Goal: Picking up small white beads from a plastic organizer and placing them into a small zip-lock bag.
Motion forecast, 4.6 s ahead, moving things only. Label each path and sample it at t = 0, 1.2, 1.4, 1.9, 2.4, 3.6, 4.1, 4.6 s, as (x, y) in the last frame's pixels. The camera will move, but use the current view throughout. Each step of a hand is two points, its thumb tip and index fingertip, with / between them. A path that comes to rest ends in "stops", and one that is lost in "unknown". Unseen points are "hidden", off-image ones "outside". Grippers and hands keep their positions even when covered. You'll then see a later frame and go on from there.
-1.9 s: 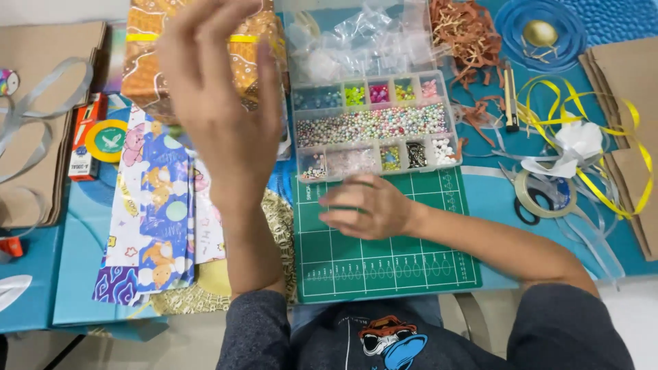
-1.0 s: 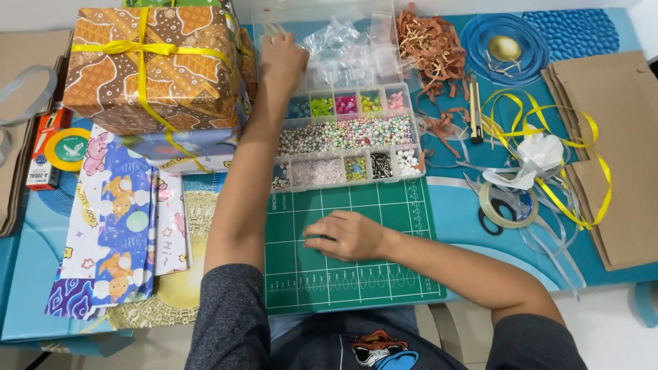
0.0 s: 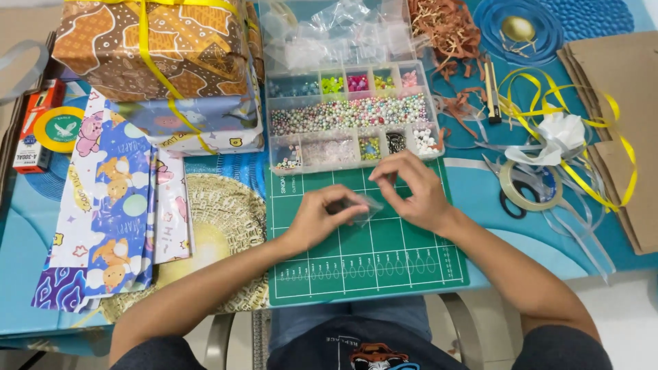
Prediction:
small clear zip-lock bag: (362, 208) (353, 197) (353, 201) (349, 205) (351, 203) (346, 208) stops
left hand: (369, 212)/(367, 206) (362, 200)/(365, 187) (349, 187)/(368, 188) (349, 194)/(367, 186) stops
right hand: (375, 177)/(372, 175) (361, 188)/(360, 186) (361, 187)/(359, 186) (438, 121)/(439, 113) (499, 73)/(508, 75) (291, 104)/(294, 105) (339, 126)/(336, 123) (405, 119)/(406, 114)

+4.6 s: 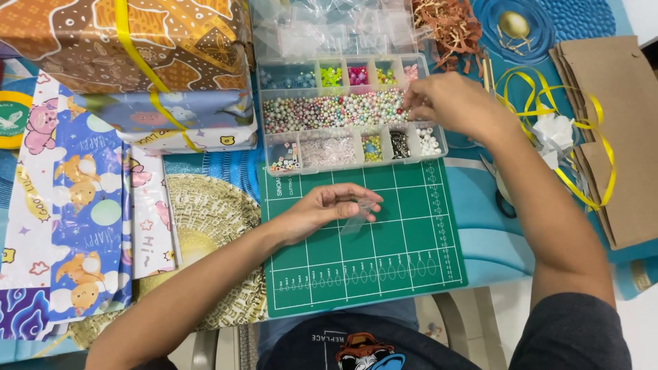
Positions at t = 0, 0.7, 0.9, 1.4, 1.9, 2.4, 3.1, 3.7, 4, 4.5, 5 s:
right hand: (413, 119)/(413, 113) (305, 118)/(303, 110) (313, 117)/(311, 110) (291, 160)/(302, 159) (276, 160)/(290, 163) (279, 159)/(293, 157) (331, 126)/(329, 128) (326, 158)/(324, 162) (317, 165)/(318, 157) (284, 151)/(289, 143) (321, 145)/(306, 151)

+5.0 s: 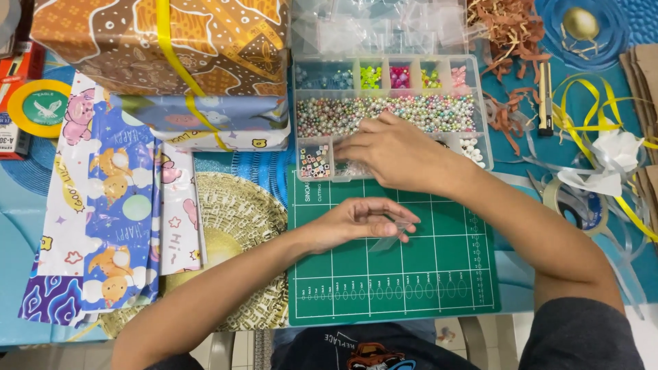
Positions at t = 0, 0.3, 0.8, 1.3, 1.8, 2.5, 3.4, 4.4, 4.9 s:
small clear zip-lock bag: (392, 234) (391, 233) (392, 230) (393, 226) (392, 226) (392, 232) (418, 220) (410, 220) (409, 219)
left hand: (396, 229)/(415, 218) (396, 227)/(415, 217) (397, 225)/(416, 213) (396, 222)/(414, 211) (397, 225)/(415, 210) (398, 230)/(417, 216) (422, 209)/(440, 203) (418, 205)/(439, 203) (415, 203)/(437, 201)
right hand: (357, 154)/(340, 159) (369, 159)/(353, 164) (336, 141)/(340, 139) (332, 131)/(347, 144) (332, 143)/(340, 147) (359, 152)/(366, 158) (484, 109)/(477, 103) (398, 115)/(387, 116) (415, 109)/(411, 106)

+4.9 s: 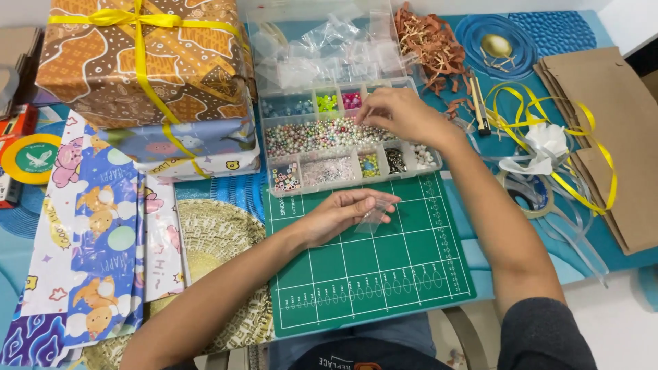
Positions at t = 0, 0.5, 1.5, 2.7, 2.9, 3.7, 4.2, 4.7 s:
small white bead: hidden hidden hidden hidden (398, 153) (372, 220) stops
small white bead: hidden hidden hidden hidden hidden hidden (385, 186) (369, 222)
right hand: (364, 123)/(361, 122) (354, 141)/(353, 141) (376, 141)/(362, 137) (390, 150)/(389, 143) (398, 155)/(398, 147) (385, 182)/(381, 179) (388, 187)/(375, 171) (412, 147)/(408, 144)

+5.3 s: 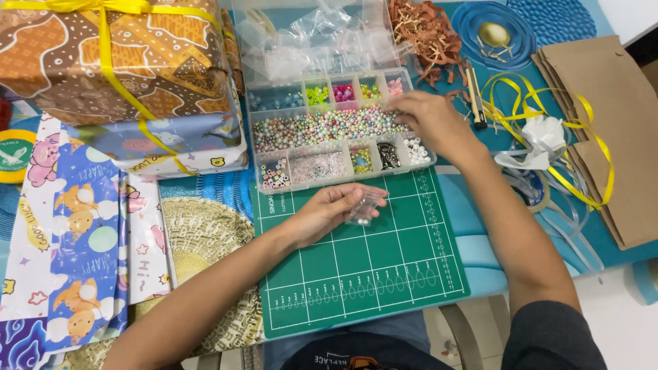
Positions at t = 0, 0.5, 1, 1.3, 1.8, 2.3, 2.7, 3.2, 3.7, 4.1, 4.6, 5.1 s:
right hand: (396, 118)/(388, 111) (393, 121)/(390, 120) (398, 138)/(397, 119) (372, 181)/(367, 168) (372, 183)/(363, 173) (372, 178)/(368, 153) (374, 180)/(367, 155) (415, 121)/(401, 110) (399, 133)/(385, 131) (398, 133)/(389, 132) (397, 132)/(393, 126) (386, 166)/(386, 139)

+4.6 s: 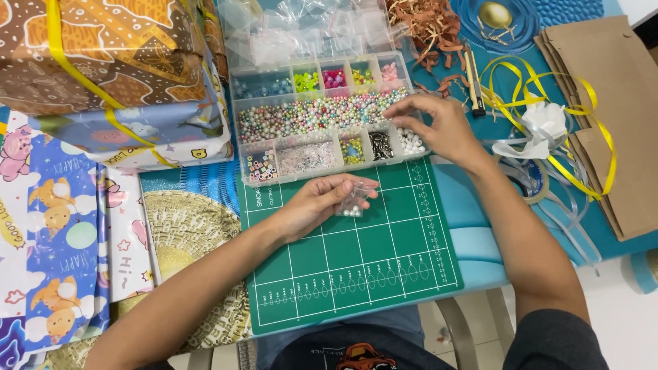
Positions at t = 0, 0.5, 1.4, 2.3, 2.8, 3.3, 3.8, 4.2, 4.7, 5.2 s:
right hand: (389, 121)/(385, 114) (376, 158)/(375, 129) (372, 176)/(352, 164) (383, 125)/(372, 124) (389, 119)/(376, 116) (388, 129)/(388, 114) (368, 175)/(357, 158) (393, 136)/(386, 126) (389, 124)/(394, 127) (390, 119)/(386, 129)

